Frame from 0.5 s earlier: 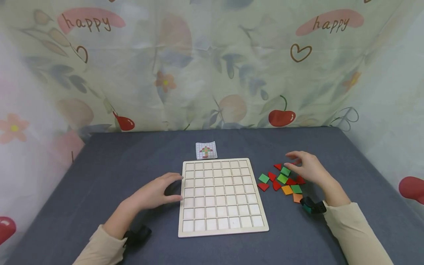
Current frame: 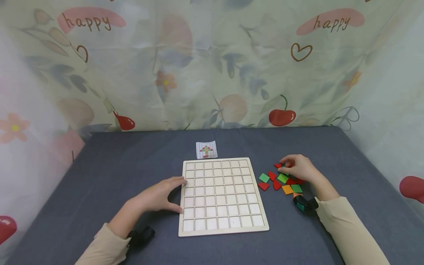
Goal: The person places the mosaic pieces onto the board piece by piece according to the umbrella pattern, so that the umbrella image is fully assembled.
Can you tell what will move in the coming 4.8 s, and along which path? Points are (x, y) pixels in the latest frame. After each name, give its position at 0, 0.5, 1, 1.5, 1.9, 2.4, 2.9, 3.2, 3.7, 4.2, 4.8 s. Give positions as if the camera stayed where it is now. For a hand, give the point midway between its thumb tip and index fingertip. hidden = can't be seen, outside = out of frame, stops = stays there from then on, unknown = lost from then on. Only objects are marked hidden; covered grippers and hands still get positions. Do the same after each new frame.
red triangle tile: (278, 166) (278, 165) (277, 166) (269, 160) (253, 162) (234, 164) (218, 168) (217, 172) stops
right hand: (277, 166) (276, 165) (276, 165) (267, 161) (252, 162) (233, 164) (218, 167) (217, 169) (217, 171) (232, 162) (263, 169)

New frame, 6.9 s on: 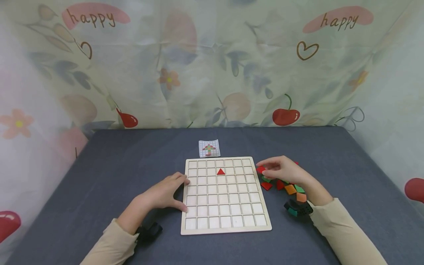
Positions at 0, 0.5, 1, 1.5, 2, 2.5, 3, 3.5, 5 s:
red quarter-circle tile: (260, 169) (245, 174) (234, 176) (232, 177) stops
right hand: (258, 169) (247, 171) (234, 171) (230, 172) (228, 174) (229, 175) (251, 173) (265, 183) (259, 181)

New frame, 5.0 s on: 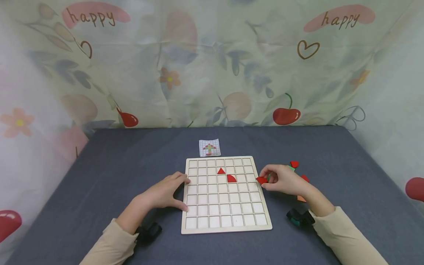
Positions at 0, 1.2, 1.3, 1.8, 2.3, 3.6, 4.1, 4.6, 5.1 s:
red quarter-circle tile: (262, 180) (244, 184) (244, 185) stops
green square tile: hidden hidden hidden hidden hidden (267, 173) (257, 175) (245, 181) (238, 184)
right hand: (259, 180) (241, 185) (240, 186) (239, 187) (252, 176) (267, 174) (257, 176) (247, 180) (239, 184)

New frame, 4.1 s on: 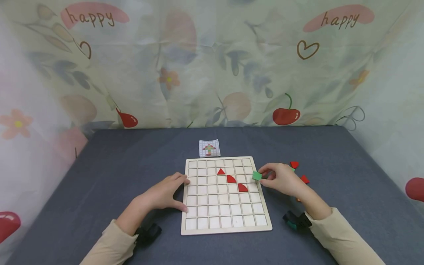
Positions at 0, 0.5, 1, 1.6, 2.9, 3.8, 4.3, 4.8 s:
green square tile: (257, 176) (245, 181) (238, 185) (234, 187) stops
right hand: (257, 176) (246, 181) (239, 185) (236, 186) (253, 176) (281, 174) (283, 178) (280, 174)

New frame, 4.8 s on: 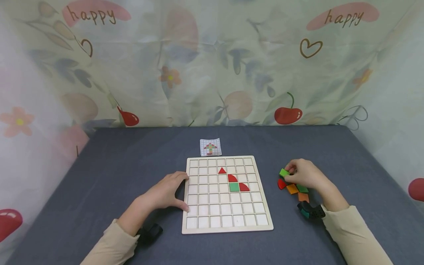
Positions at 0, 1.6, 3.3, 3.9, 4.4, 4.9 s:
lime green square tile: (284, 173) (230, 175) (222, 178) stops
right hand: (282, 174) (229, 175) (233, 172) (275, 174) (287, 187) (287, 188)

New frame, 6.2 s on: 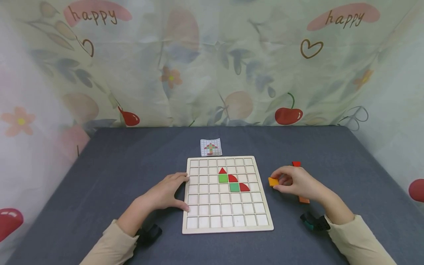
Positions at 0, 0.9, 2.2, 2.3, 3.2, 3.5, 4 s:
yellow-orange square tile: (273, 182) (248, 182) (225, 187) stops
right hand: (271, 182) (247, 182) (224, 186) (224, 186) (240, 176) (258, 168) (283, 166)

